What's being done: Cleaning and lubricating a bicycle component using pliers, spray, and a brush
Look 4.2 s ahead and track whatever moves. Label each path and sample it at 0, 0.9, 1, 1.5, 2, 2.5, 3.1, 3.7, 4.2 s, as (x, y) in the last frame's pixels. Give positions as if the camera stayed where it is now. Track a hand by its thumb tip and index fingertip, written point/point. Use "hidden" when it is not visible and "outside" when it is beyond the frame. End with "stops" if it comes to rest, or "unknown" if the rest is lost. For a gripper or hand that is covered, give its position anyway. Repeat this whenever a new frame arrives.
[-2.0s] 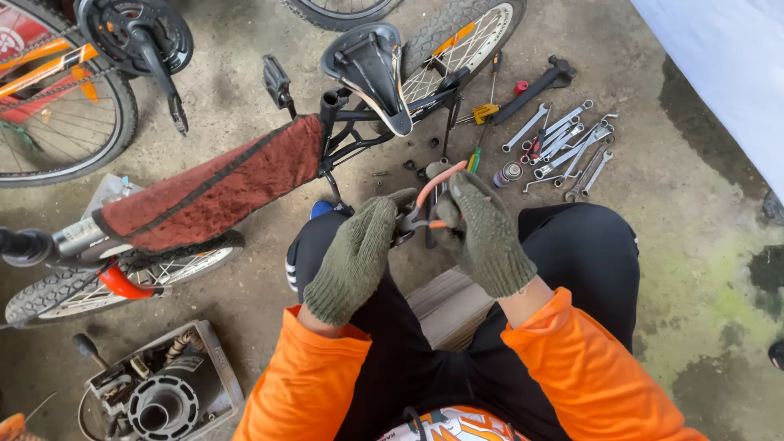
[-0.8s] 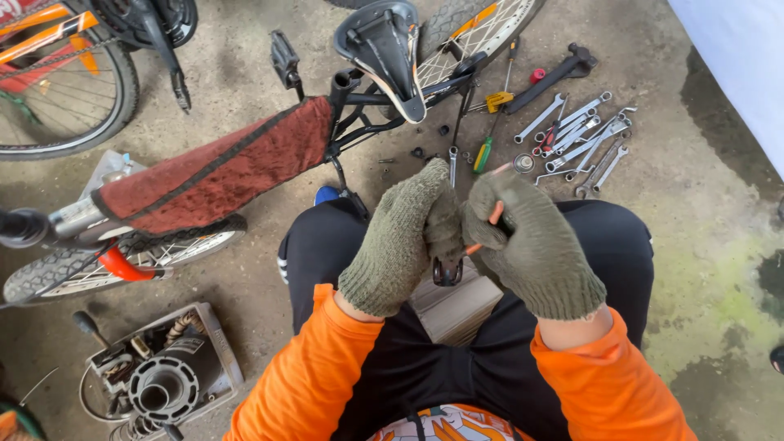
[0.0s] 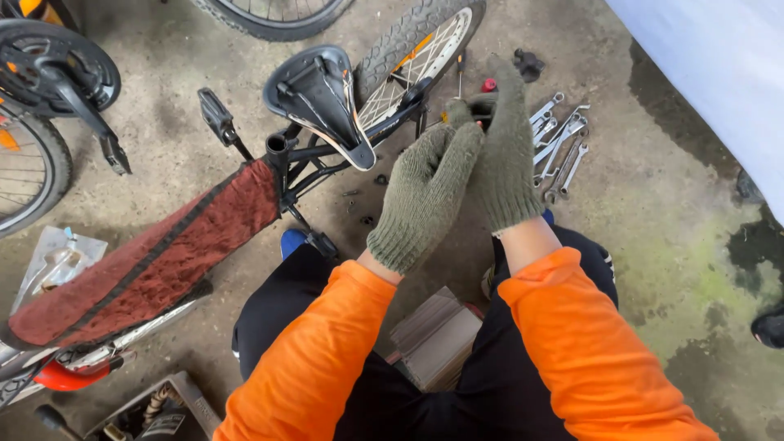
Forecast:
orange-handled pliers: (479, 121) (408, 136) (417, 131) (419, 135) (421, 147) (434, 153) (439, 162) (430, 173) (438, 188)
dark metal clamp component: hidden (403, 119) (411, 106) (415, 98) (432, 112) (443, 111) (455, 119) (437, 132) (442, 148)
left hand: (471, 142)/(477, 155) (486, 194)/(453, 206) (482, 185)/(446, 192) (413, 148)/(420, 141) (414, 149)/(413, 133) (428, 151)/(425, 137) (444, 165)/(435, 163) (433, 153)/(438, 141) (441, 183)/(435, 159)
right hand: (456, 106)/(489, 61) (453, 159)/(426, 150) (452, 187)/(423, 149) (427, 166)/(422, 132) (419, 162)/(438, 175) (440, 169)/(434, 173) (434, 194)/(435, 192) (424, 198)/(416, 192) (427, 210)/(421, 215)

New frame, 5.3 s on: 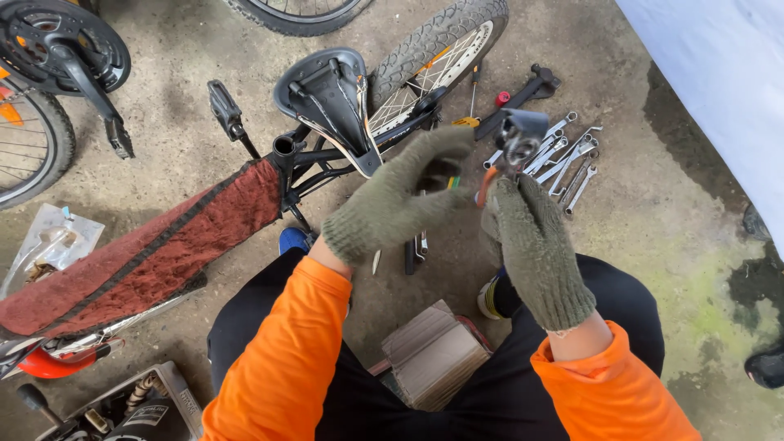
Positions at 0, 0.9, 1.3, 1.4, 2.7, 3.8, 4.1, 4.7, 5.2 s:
orange-handled pliers: (500, 178) (451, 191) (441, 207) (445, 208) (439, 224) (473, 195) (469, 194) (484, 179) (498, 175)
dark metal clamp component: (524, 130) (428, 139) (416, 162) (416, 162) (419, 177) (436, 179) (433, 177) (441, 184) (455, 181)
left hand: (476, 198)/(471, 132) (445, 145)/(447, 124) (403, 136)/(430, 127) (399, 142)/(430, 134) (405, 148)/(426, 165) (428, 149)/(443, 167) (430, 167)/(445, 163) (424, 154)/(440, 172) (450, 157)/(464, 151)
right hand: (498, 191)/(480, 198) (418, 215)/(441, 195) (411, 222)/(450, 192) (407, 220)/(456, 188) (427, 240)/(446, 191) (459, 211)/(473, 173) (452, 204)/(461, 182) (464, 187)/(470, 177) (499, 169)/(497, 165)

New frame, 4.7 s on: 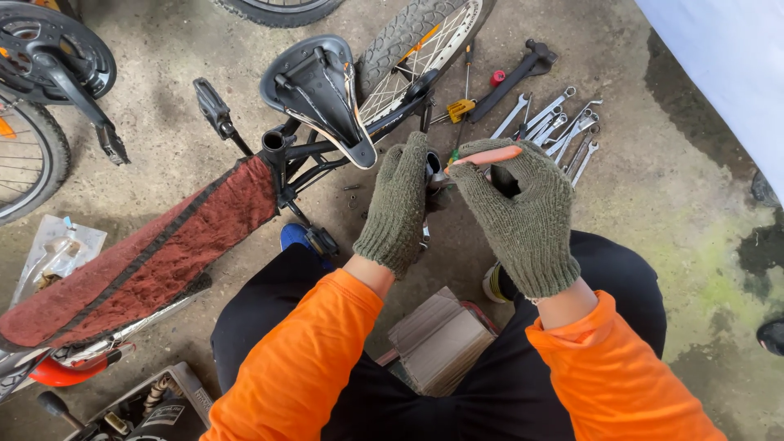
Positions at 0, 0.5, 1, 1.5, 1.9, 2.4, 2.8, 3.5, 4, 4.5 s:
orange-handled pliers: (475, 162) (490, 158) (479, 157) (463, 168) (465, 168) (492, 132) (511, 129) (522, 162) (522, 160) (512, 171)
dark metal clamp component: (432, 169) (446, 166) hidden hidden hidden (434, 149) (438, 145) (465, 186) (462, 183) (455, 186)
left hand: (413, 138)/(432, 157) (440, 141)/(455, 133) (470, 154)/(479, 128) (449, 137)/(459, 133) (448, 135)/(450, 129) (452, 183)/(442, 124) (462, 170)/(456, 123) (464, 164)/(488, 148) (457, 155)/(480, 151) (449, 150)/(469, 152)
right hand: (454, 172)/(460, 161) (491, 151)/(489, 146) (468, 164)/(469, 141) (459, 171)/(459, 145) (464, 166)/(459, 147) (535, 135)/(529, 112) (526, 164)/(576, 100) (533, 148)/(547, 132) (531, 142)/(527, 140) (513, 158)/(492, 157)

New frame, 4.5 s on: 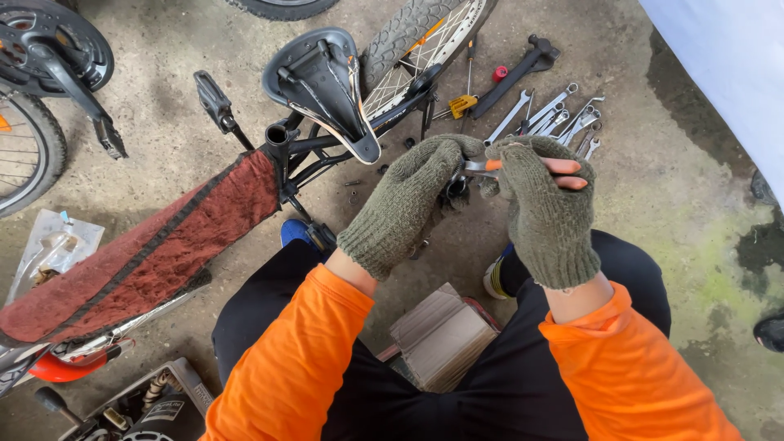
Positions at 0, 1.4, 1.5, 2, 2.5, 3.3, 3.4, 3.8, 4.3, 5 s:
orange-handled pliers: (514, 169) (511, 166) (510, 166) (509, 171) (507, 173) (516, 163) (514, 169) (499, 172) stops
dark metal clamp component: (457, 184) (458, 205) (458, 207) (455, 190) (455, 186) (457, 181) (456, 188) (449, 181) (448, 183) (445, 176)
left hand: (451, 148)/(471, 150) (463, 167)/(489, 155) (464, 167)/(491, 155) (448, 152)/(473, 145) (466, 146)/(475, 144) (471, 137)/(474, 125) (466, 160)/(487, 152) (441, 138)/(464, 162) (437, 139)/(462, 164) (471, 144)/(472, 141)
right hand: (515, 155)/(494, 155) (531, 136)/(516, 146) (558, 138)/(505, 139) (496, 153)/(482, 154) (501, 156)/(485, 155) (549, 135)/(520, 136) (540, 139)/(513, 131) (514, 153)/(495, 143) (510, 148)/(488, 143) (509, 150)/(486, 138)

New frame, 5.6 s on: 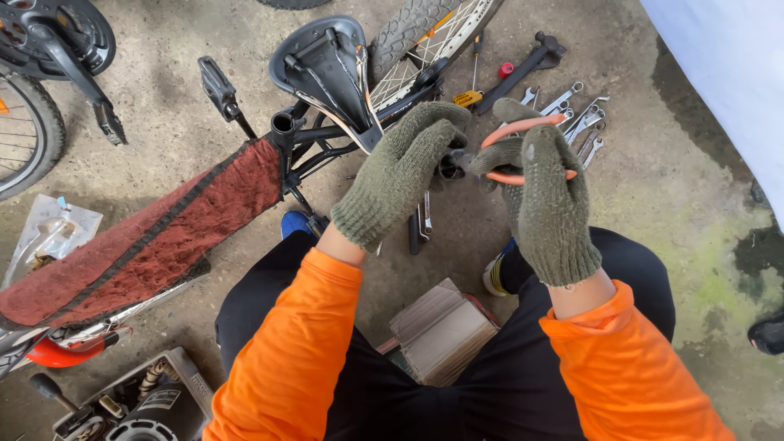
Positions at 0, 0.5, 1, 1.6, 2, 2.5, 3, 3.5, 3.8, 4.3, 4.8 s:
orange-handled pliers: (505, 154) (515, 156) (481, 162) (457, 167) (484, 171) (494, 176) (505, 167) (494, 177) (476, 209) (483, 221) (487, 224)
dark metal clamp component: (450, 165) (464, 167) (458, 188) (450, 214) (459, 218) (493, 225) (495, 214) (482, 217) (456, 238) (463, 260) (467, 261)
left hand: (464, 120)/(465, 103) (472, 135)/(489, 118) (478, 176)/(496, 125) (438, 108)/(453, 96) (480, 154)/(487, 116) (472, 149)/(487, 149) (484, 158)/(508, 152) (485, 151)/(507, 165) (473, 142)/(475, 172) (457, 151)/(462, 186) (464, 180)/(483, 171)
right hand: (540, 136)/(507, 115) (550, 138)/(513, 135) (464, 173)/(461, 139) (466, 164)/(462, 154) (498, 137)/(486, 131) (487, 132)/(487, 102) (501, 117)/(539, 54) (495, 109)/(499, 84) (486, 131)/(463, 131) (534, 132)/(495, 163) (545, 132)/(509, 160)

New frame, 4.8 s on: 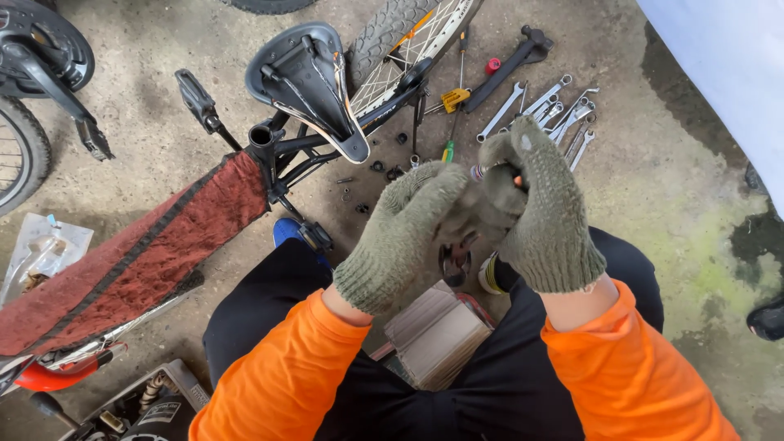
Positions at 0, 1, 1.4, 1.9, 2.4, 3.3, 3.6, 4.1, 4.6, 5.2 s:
orange-handled pliers: (474, 229) (526, 157) (530, 175) (542, 171) (557, 178) (554, 180) (553, 173) (500, 160) (489, 157) (484, 155)
dark metal clamp component: (454, 268) (455, 175) (463, 187) (471, 182) (461, 178) (468, 183) (472, 182) (448, 135) (447, 135) (394, 116)
left hand: (448, 184)/(468, 173) (465, 195)/(480, 151) (483, 219)/(494, 156) (499, 208)/(491, 162) (474, 201)/(480, 148) (487, 208)/(491, 157) (498, 211)/(499, 155) (437, 149)/(443, 111) (427, 142)/(430, 105) (374, 114)/(370, 92)
right hand: (528, 132)/(492, 163) (602, 110)/(575, 111) (629, 99)/(595, 144) (658, 100)/(607, 137) (683, 125)/(639, 165) (701, 140)/(639, 166) (686, 122)/(633, 151) (465, 170)/(466, 126) (448, 158)/(453, 129) (463, 157)/(462, 142)

